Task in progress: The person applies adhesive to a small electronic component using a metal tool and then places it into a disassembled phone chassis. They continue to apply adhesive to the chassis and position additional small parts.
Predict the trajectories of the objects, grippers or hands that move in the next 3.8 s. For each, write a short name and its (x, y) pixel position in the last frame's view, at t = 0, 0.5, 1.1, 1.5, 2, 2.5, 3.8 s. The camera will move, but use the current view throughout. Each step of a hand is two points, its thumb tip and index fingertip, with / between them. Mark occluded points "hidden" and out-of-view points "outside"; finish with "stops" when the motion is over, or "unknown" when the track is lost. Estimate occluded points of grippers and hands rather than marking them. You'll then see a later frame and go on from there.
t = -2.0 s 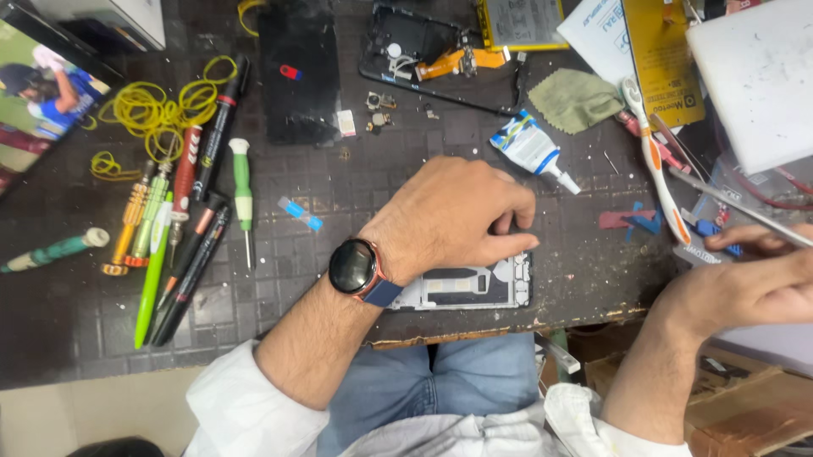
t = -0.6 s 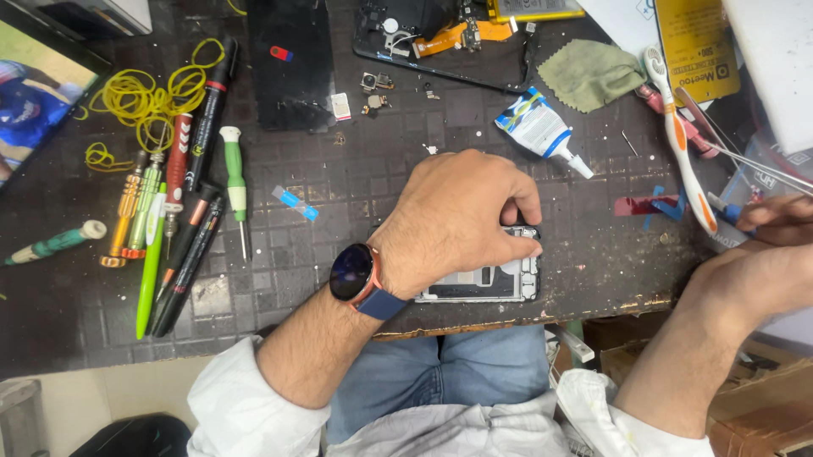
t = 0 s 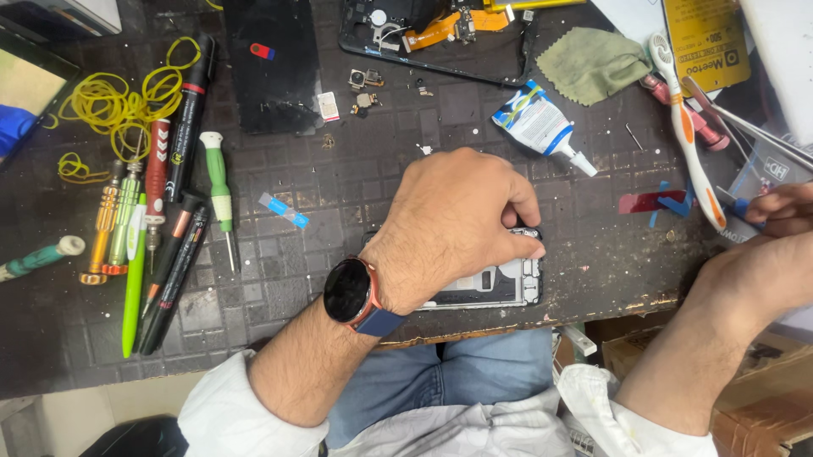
metal tweezers: (760, 136) (763, 143) (752, 142) (740, 147) (737, 149) (695, 132) (652, 127)
left hand: (535, 252)/(524, 227) (533, 246)/(521, 218) (533, 226)/(518, 194) (342, 138)/(316, 70) (324, 118)/(307, 96) (316, 121)/(303, 88) (291, 107)/(289, 94)
right hand: outside/(773, 220) outside/(794, 204) outside/(789, 197) outside/(802, 193) outside/(810, 190) (743, 160)/(761, 170) (686, 165)/(703, 172)

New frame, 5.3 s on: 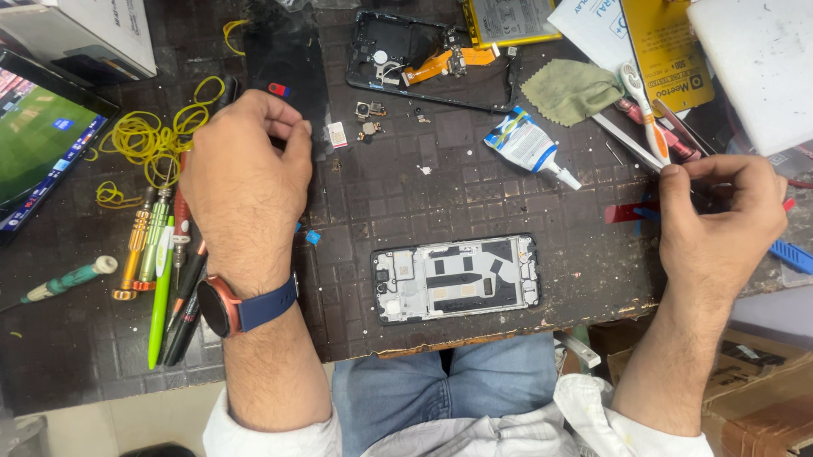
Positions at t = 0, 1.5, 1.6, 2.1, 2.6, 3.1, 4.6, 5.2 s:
black screen protector sheet with orange strip: (285, 63) (285, 63) (285, 63) (285, 63) (293, 74) (304, 80) (247, 63) (248, 67)
left hand: (301, 128)/(294, 126) (510, 214)/(512, 196) (512, 219)/(514, 204) (457, 127)/(443, 129) (321, 123)/(242, 112) (303, 111)/(265, 123) (197, 92)/(191, 67) (193, 51)/(187, 34)
right hand: (677, 183)/(688, 185) (692, 189)/(701, 193) (694, 191)/(702, 194) (686, 182)/(692, 186) outside outside (722, 2)/(690, 48) (583, 53)/(607, 10)

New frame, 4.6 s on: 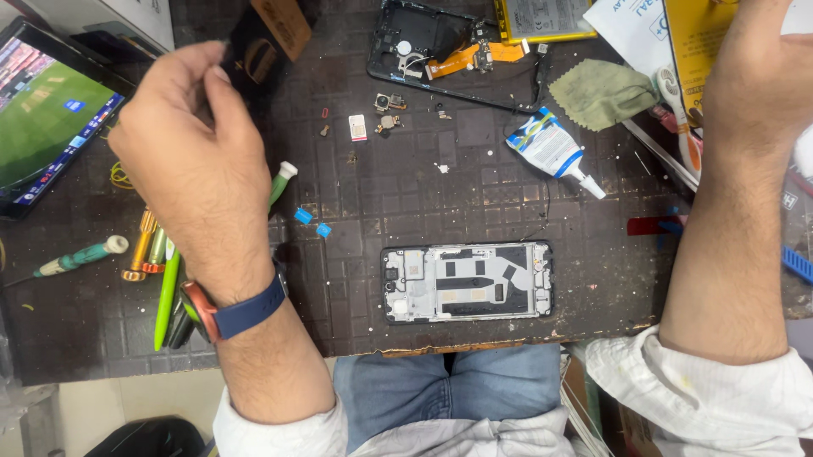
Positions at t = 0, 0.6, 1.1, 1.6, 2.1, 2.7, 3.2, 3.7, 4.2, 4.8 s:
black screen protector sheet with orange strip: (267, 48) (267, 53) (449, 122) (606, 46) (608, 46) (609, 48) (615, 47) (611, 48) stops
tiny metal phone part: (325, 129) (325, 129) (325, 129) (325, 129) (311, 123) (318, 119) (312, 111) hidden hidden hidden
left hand: (215, 76)/(209, 49) (212, 34)/(207, 15) (390, 104)/(394, 80) (330, 137)/(302, 127) (301, 117)/(293, 125) (310, 123)/(305, 115) (281, 102)/(275, 94) (291, 104)/(285, 97) (362, 106)/(351, 79) (379, 123)/(375, 101)
right hand: (771, 7)/(730, 54) (616, 54)/(648, 10) (460, 139)/(493, 67) (621, 52)/(666, 4) (633, 64)/(672, 24) (632, 73)/(667, 41) (630, 65)/(664, 43) (631, 65)/(661, 43) (622, 62)/(651, 53) (623, 65)/(659, 43)

